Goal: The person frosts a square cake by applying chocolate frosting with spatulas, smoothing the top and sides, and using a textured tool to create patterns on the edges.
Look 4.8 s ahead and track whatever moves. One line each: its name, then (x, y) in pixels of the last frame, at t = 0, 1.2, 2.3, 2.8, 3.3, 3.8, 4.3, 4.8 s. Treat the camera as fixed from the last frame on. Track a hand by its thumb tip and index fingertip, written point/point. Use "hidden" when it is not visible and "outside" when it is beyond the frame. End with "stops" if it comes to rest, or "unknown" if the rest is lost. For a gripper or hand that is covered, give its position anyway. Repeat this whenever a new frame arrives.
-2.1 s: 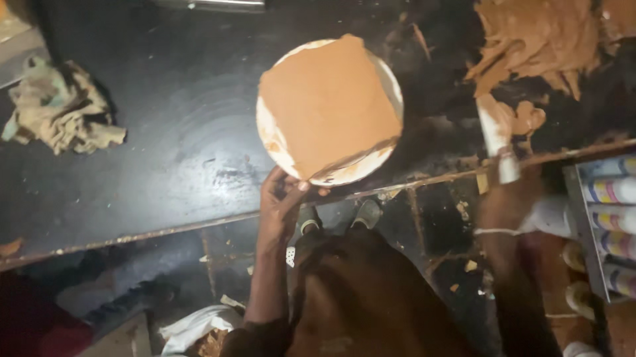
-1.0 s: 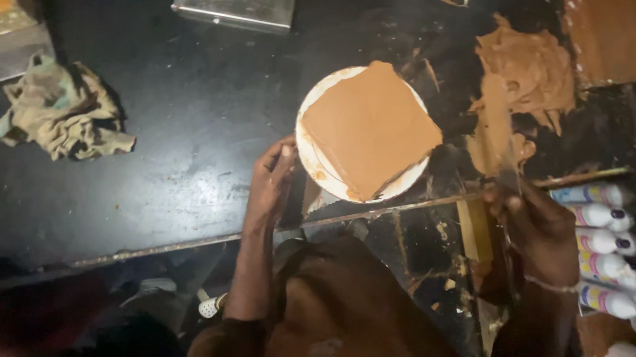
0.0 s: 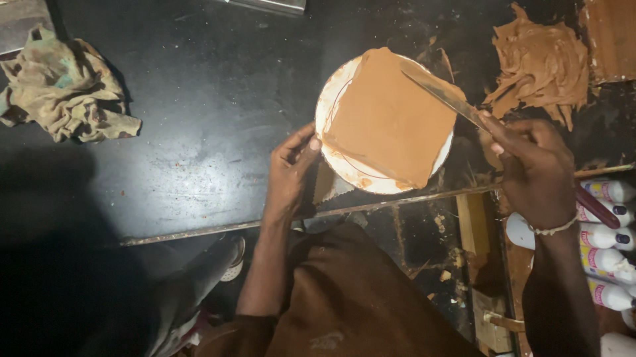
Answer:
square chocolate-frosted cake: (393, 119) (381, 114) (378, 111) (378, 110) (375, 114) stops
round white cake turntable: (386, 124) (372, 123) stops
long metal icing spatula with maroon handle: (497, 133) (467, 139) (466, 146) stops
left hand: (319, 141)/(322, 123) (346, 200)/(350, 173) (332, 180)/(333, 172) (320, 170)/(323, 166) (333, 186)/(337, 170) (348, 194)/(354, 178) (341, 187)/(340, 167) (348, 201)/(353, 178)
right hand: (501, 149)/(485, 116) (495, 160)/(459, 129) (492, 169)/(456, 138) (488, 171)/(457, 143) (483, 169)/(458, 142) (486, 169)/(461, 145) (489, 169)/(461, 142) (489, 171)/(466, 145)

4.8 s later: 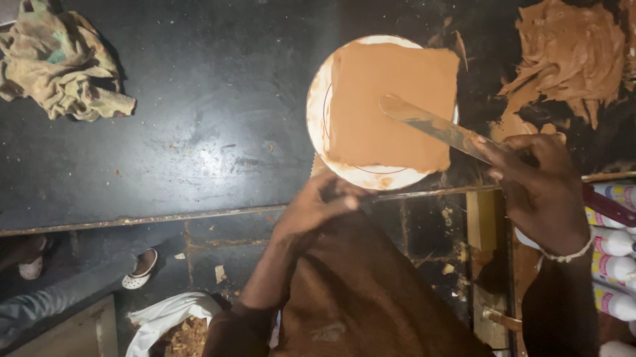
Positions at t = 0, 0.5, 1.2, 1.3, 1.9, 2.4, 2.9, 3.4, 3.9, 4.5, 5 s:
square chocolate-frosted cake: (392, 107) (397, 106) (393, 108) (394, 108) (402, 116) (401, 117) (402, 113) (394, 109) (388, 110) (387, 106) (413, 113)
round white cake turntable: (383, 113) (386, 114) (385, 117) (387, 118) (394, 122) (393, 121) (391, 120) (385, 116) (383, 116) (382, 112) (404, 120)
long metal icing spatula with maroon handle: (487, 150) (491, 151) (489, 150) (489, 150) (492, 155) (485, 156) (481, 159) (480, 220) (516, 217) (458, 226) (527, 225)
left hand: (354, 196)/(360, 172) (366, 203)/(373, 178) (353, 197)/(357, 177) (339, 180)/(340, 161) (349, 185)/(351, 165) (356, 196)/(362, 169) (358, 191)/(360, 172) (353, 187)/(359, 178) (351, 185)/(352, 176) (351, 188)/(350, 179) (354, 178)/(359, 164)
right hand: (505, 174)/(484, 144) (505, 178)/(487, 143) (502, 177)/(488, 144) (502, 178)/(487, 145) (507, 181)/(485, 148) (511, 184)/(482, 152) (508, 188)/(479, 160) (501, 240)/(489, 218) (516, 230)/(512, 209) (458, 220)/(448, 213) (518, 242)/(517, 225)

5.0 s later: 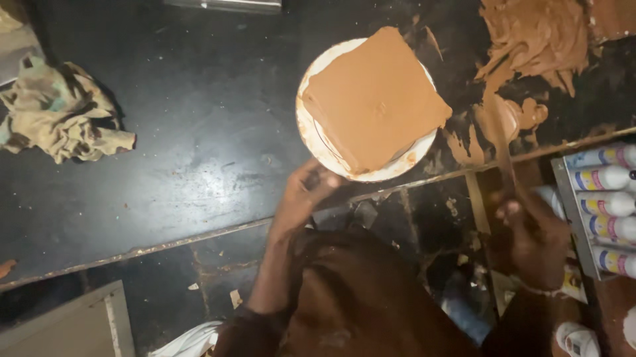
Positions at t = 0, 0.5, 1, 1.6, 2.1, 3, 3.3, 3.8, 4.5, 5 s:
square chocolate-frosted cake: (376, 101) (366, 99) (368, 96) (367, 93) (371, 95) (355, 109) (362, 111) (376, 108) (356, 114) (361, 111)
round white cake turntable: (369, 109) (357, 108) (359, 106) (358, 104) (363, 103) (360, 115) (371, 117) (384, 117) (363, 121) (368, 117)
long metal icing spatula with maroon handle: (510, 183) (467, 112) (458, 117) (436, 141) (417, 205) (540, 155) (485, 170) (493, 219) (535, 177) (437, 235)
left hand: (334, 175)/(337, 161) (298, 137)/(308, 122) (303, 141)/(313, 127) (317, 154)/(321, 140) (353, 179)/(356, 160) (335, 184)/(334, 166) (347, 187)/(343, 166) (368, 188)/(362, 169) (342, 193)/(340, 176) (353, 191)/(346, 169)
right hand: (505, 202)/(500, 186) (469, 128)/(461, 99) (457, 132)/(449, 106) (450, 159)/(425, 130) (443, 221)/(423, 200) (533, 153)/(540, 137) (486, 180)/(488, 160) (503, 218)/(480, 203) (527, 192)/(531, 171) (449, 240)/(443, 227)

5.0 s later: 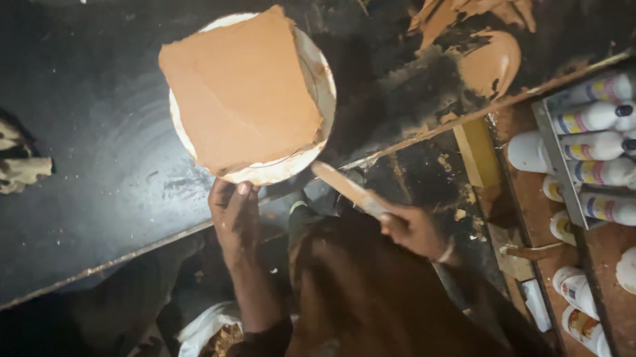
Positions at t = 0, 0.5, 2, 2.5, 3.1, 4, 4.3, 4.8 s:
square chocolate-frosted cake: (241, 93) (229, 91) (255, 102) (267, 107) (258, 100) (257, 98) stops
round white cake turntable: (252, 99) (244, 99) (253, 113) (267, 116) (259, 111) (262, 108) (265, 106) (266, 105)
long metal icing spatula with maroon handle: (380, 208) (384, 185) (398, 197) (428, 153) (331, 130) (330, 141) (341, 151) (462, 142)
left hand: (244, 186)/(241, 161) (255, 186)/(248, 160) (267, 203)/(261, 165) (199, 163)/(221, 143) (187, 154)/(210, 134) (189, 153)/(210, 129) (191, 153)/(213, 131) (195, 157)/(213, 134)
right hand: (391, 213)/(386, 199) (396, 190)/(393, 173) (393, 190)/(383, 172) (418, 193)/(414, 152) (325, 144)/(319, 95) (323, 153)/(323, 108) (336, 173)/(335, 127) (440, 152)/(451, 157)

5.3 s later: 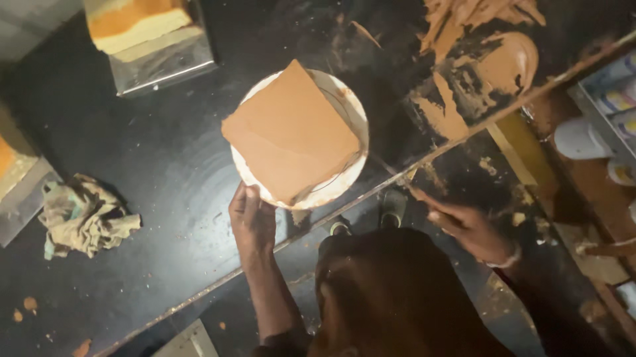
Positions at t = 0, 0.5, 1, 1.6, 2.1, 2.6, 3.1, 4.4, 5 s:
square chocolate-frosted cake: (291, 133) (283, 133) (274, 130) (277, 126) (274, 129) (278, 136) (286, 140) (279, 132) (279, 132)
round white cake turntable: (299, 139) (289, 137) (279, 135) (284, 131) (284, 133) (288, 139) (290, 142) (280, 136) (282, 135)
long metal icing spatula with maroon handle: (417, 194) (392, 149) (334, 136) (405, 175) (426, 187) (408, 197) (431, 176) (338, 142) (375, 174)
left hand: (250, 187)/(260, 167) (283, 204)/(292, 192) (284, 201)/(294, 188) (289, 200)/(297, 188) (289, 204)/(297, 192) (290, 210)/(292, 199) (315, 224)/(314, 203) (298, 206)/(295, 192) (301, 205)/(294, 190)
right hand: (439, 211)/(427, 192) (394, 167)/(387, 127) (332, 145)/(324, 108) (408, 203)/(405, 164) (428, 201)/(419, 181) (420, 214)/(413, 188) (432, 162)/(448, 174) (336, 154)/(331, 114) (391, 214)/(387, 172)

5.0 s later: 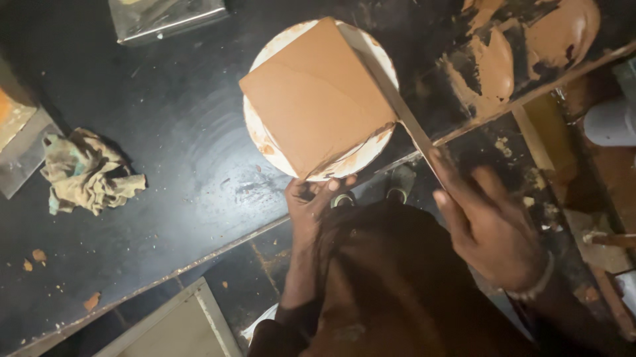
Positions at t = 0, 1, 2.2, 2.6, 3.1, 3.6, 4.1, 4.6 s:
long metal icing spatula with maroon handle: (429, 154) (462, 148) (486, 153) (402, 126) (387, 129) (432, 155) (457, 166) (468, 132)
left hand: (337, 182)/(330, 165) (338, 179)/(330, 157) (312, 179)/(317, 163) (327, 181)/(341, 165) (324, 177)/(337, 162) (324, 174)/(338, 161) (329, 174)/(339, 163) (330, 175)/(336, 159)
right hand: (445, 199)/(445, 152) (467, 173)/(465, 162) (498, 167)/(488, 123) (401, 142)/(399, 93) (384, 140)/(377, 95) (439, 189)/(438, 141) (480, 184)/(463, 160) (473, 162)/(468, 146)

